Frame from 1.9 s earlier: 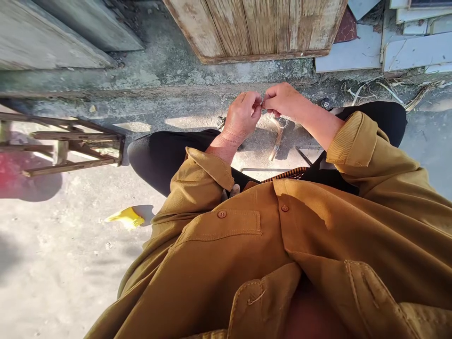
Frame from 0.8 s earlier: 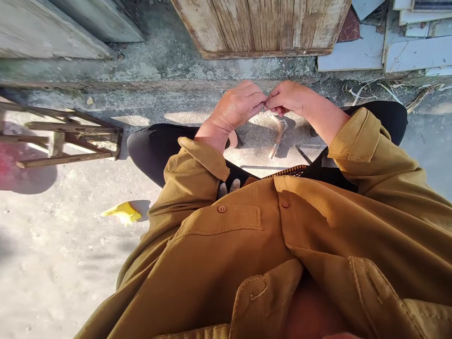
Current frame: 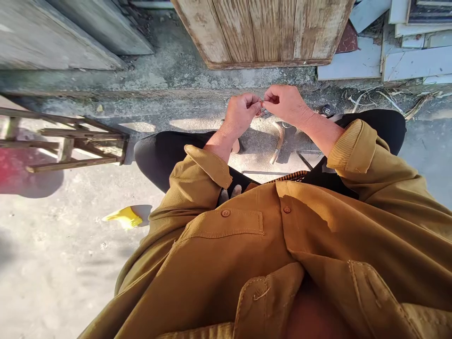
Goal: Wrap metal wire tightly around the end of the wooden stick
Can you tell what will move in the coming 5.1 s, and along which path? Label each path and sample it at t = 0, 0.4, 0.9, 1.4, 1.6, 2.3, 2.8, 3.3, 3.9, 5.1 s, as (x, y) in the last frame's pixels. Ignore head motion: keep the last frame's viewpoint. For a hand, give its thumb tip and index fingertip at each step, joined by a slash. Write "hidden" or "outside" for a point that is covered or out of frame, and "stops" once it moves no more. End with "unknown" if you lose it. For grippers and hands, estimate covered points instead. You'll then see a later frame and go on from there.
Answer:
thin metal wire: (263, 106) (264, 104) (262, 106) (263, 106) (262, 106) (263, 107) (261, 106) (259, 105) (255, 102) (263, 108)
left hand: (267, 101)/(256, 108) (270, 99)/(259, 110) (269, 93)/(261, 105) (263, 99)/(259, 105) (263, 96)/(259, 104) (262, 102)/(260, 106) (255, 110)/(255, 112) (257, 103)/(250, 108) (254, 105)/(253, 108) (263, 111)/(260, 115)
right hand: (264, 108)/(268, 105) (266, 110)/(270, 106) (254, 105)/(269, 106) (252, 97)/(267, 104) (253, 99)/(266, 103) (253, 100)/(263, 102) (257, 105)/(262, 104) (257, 106)/(260, 108) (260, 107)/(257, 112) (264, 112)/(264, 114)

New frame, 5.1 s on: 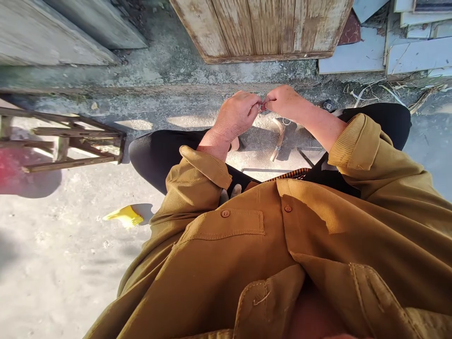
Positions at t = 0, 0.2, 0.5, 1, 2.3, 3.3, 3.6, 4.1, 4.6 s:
thin metal wire: (263, 104) (263, 105) (260, 107) (257, 109) (258, 110) (247, 118) (224, 90) hidden hidden
white work glove: (230, 193) (230, 193) (230, 193) (230, 193) (230, 193) (230, 193) (230, 202) (227, 163) (242, 121)
left hand: (263, 106)/(260, 111) (260, 110)/(255, 115) (258, 113)/(252, 117) (251, 116)/(247, 117) (247, 111)/(252, 113) (234, 124)/(233, 126) (223, 97)/(231, 95) (215, 119)/(222, 119) (220, 129)/(224, 113)
right hand: (264, 108)/(264, 110) (261, 111)/(266, 111) (257, 113)/(264, 115) (263, 107)/(261, 114) (265, 104)/(263, 112) (252, 115)/(249, 119) (239, 209)/(225, 199) (233, 154)/(241, 157) (255, 109)/(267, 112)

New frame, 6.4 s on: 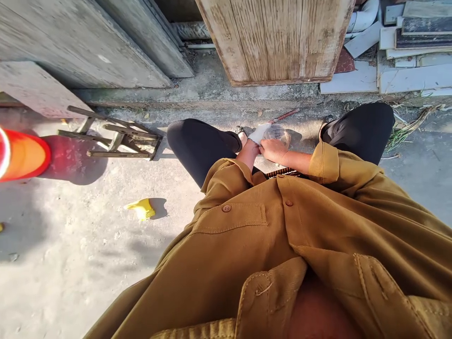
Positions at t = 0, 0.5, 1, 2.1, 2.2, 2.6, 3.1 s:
reddish-brown wooden stick: (284, 117) (284, 117) hidden (269, 79) (272, 69) (288, 66) (290, 83)
white work glove: (258, 134) (239, 112) (207, 73) (230, 84) (232, 85) (224, 74) (219, 72)

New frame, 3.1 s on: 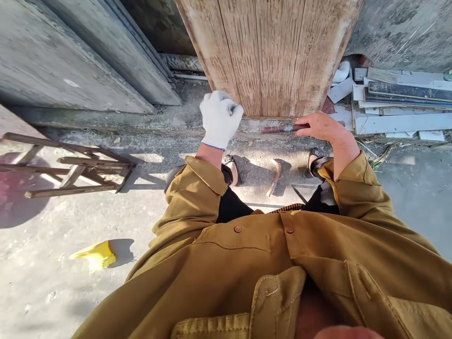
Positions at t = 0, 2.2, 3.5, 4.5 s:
thin metal wire: hidden (283, 115) (315, 113) (306, 127)
reddish-brown wooden stick: (287, 129) (287, 114) (314, 108) hidden
white work glove: (220, 118) hidden (250, 128) (246, 125)
right hand: (296, 133)/(294, 131) (291, 111)/(285, 131) (317, 122)/(303, 120) unknown

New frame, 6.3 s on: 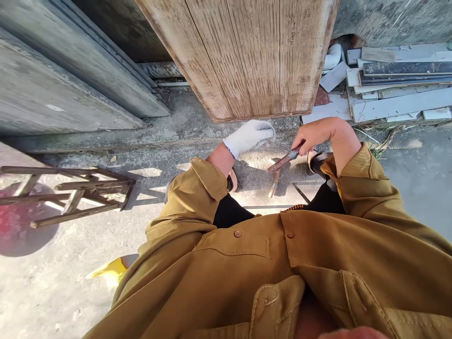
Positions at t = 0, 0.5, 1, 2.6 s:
thin metal wire: (292, 154) (298, 91) (298, 142) (302, 92)
reddish-brown wooden stick: hidden (296, 89) (294, 144) (299, 89)
white work glove: (249, 137) (260, 144) (251, 137) (257, 145)
left hand: (274, 136)/(273, 140) (284, 144)/(285, 149) (283, 129)/(275, 138) (280, 142)/(284, 147)

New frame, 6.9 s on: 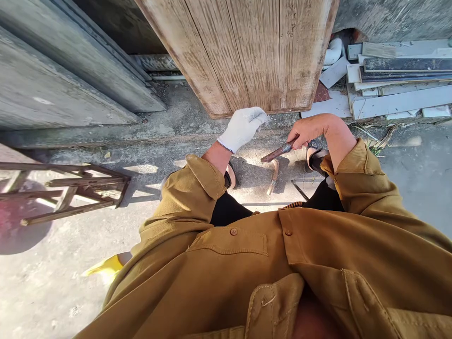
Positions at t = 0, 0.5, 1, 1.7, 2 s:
thin metal wire: (286, 148) (283, 99) (289, 113) (304, 79) (299, 96)
reddish-brown wooden stick: (283, 150) (281, 97) (285, 112) (302, 74) (297, 95)
white work glove: (242, 127) (256, 135) (253, 135) (257, 143) (252, 141)
left hand: (264, 118)/(264, 125) (280, 133)/(282, 132) (277, 132)/(280, 136) (276, 137)/(281, 138) (271, 134)/(274, 136)
right hand: (287, 144)/(292, 142) (286, 106)/(287, 108) (286, 126)/(294, 128) (296, 82)/(295, 94) (302, 104)/(303, 105)

